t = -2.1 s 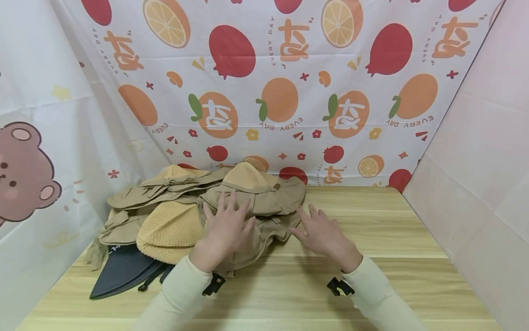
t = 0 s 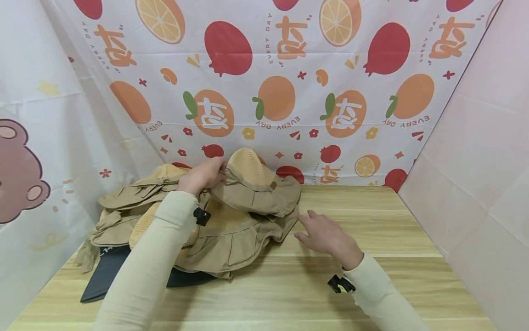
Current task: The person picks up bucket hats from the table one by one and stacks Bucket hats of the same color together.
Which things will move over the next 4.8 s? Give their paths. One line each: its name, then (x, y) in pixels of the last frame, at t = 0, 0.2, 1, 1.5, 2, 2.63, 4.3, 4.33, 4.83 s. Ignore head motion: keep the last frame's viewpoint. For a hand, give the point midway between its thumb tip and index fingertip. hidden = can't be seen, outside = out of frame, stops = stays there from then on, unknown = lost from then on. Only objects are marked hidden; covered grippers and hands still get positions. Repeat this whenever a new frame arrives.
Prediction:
khaki bucket hat with yellow knit crown: (253, 185) (255, 183) (254, 187) (259, 192) (266, 200) (282, 202) (333, 206) (334, 206) (345, 218)
left hand: (209, 177) (211, 171) (211, 170) (211, 174) (210, 177) (214, 187) (272, 189) (273, 190) (282, 204)
right hand: (282, 227) (283, 225) (297, 200) (295, 191) (302, 207) (324, 206) (370, 202) (370, 202) (385, 208)

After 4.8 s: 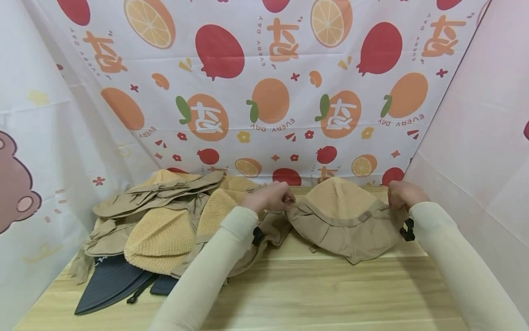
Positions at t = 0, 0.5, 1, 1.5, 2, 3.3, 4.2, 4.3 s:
khaki bucket hat with yellow knit crown: (342, 219) (346, 221) (347, 221) (344, 221) (341, 219) (348, 211) (357, 209) (357, 209)
left hand: (278, 207) (283, 209) (288, 210) (289, 211) (290, 210) (280, 233) (216, 211) (213, 211)

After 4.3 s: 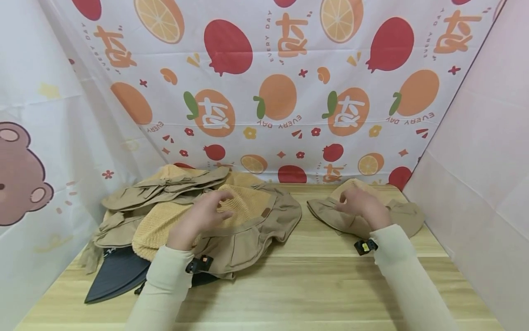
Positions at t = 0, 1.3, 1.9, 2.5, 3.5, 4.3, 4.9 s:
khaki bucket hat with yellow knit crown: (244, 223) (242, 222) (243, 218) (244, 216) (258, 227) (272, 232) (274, 233)
left hand: (219, 206) (192, 237) (199, 222) (197, 216) (205, 217) (215, 217) (207, 232)
right hand: (325, 207) (309, 224) (309, 224) (308, 225) (304, 219) (319, 235) (320, 234)

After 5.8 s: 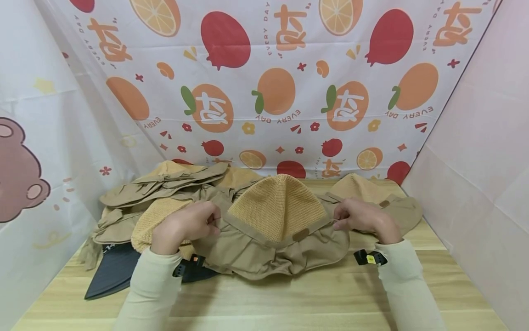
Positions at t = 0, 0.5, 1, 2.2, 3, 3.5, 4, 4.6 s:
khaki bucket hat with yellow knit crown: (278, 228) (283, 219) (294, 210) (336, 196) (357, 188) (367, 188) (370, 193) (367, 199)
left hand: (202, 233) (210, 222) (224, 211) (267, 194) (284, 183) (296, 184) (305, 190) (307, 194)
right hand: (324, 228) (329, 222) (340, 210) (376, 197) (398, 191) unknown

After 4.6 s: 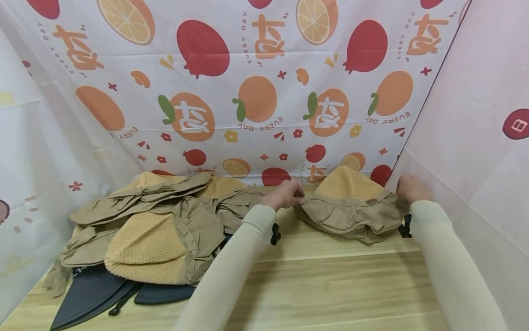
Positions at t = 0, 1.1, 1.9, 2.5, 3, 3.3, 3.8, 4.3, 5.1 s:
left hand: (292, 201) (289, 206) (292, 211) (299, 213) (299, 214) (300, 213) (300, 214) (297, 211) (242, 243)
right hand: (389, 195) (382, 202) (381, 203) (351, 200) (349, 205) unknown

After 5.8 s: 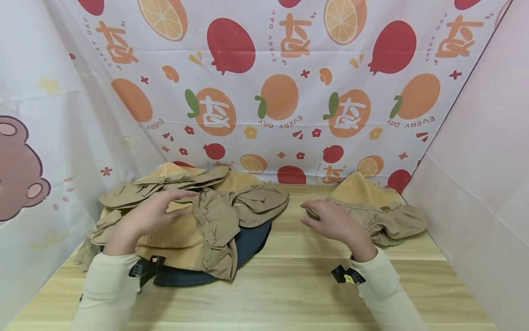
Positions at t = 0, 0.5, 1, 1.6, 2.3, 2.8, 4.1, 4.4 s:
khaki bucket hat with yellow knit crown: (188, 236) (188, 236) (191, 233) (208, 227) (220, 222) (234, 207) (260, 195) (269, 187)
left hand: (178, 204) (128, 212) (133, 216) (153, 196) (162, 188) (180, 184) (209, 186) (210, 188)
right hand: (287, 215) (287, 216) (286, 216) (286, 216) (287, 215) (286, 216) (291, 203) (301, 196)

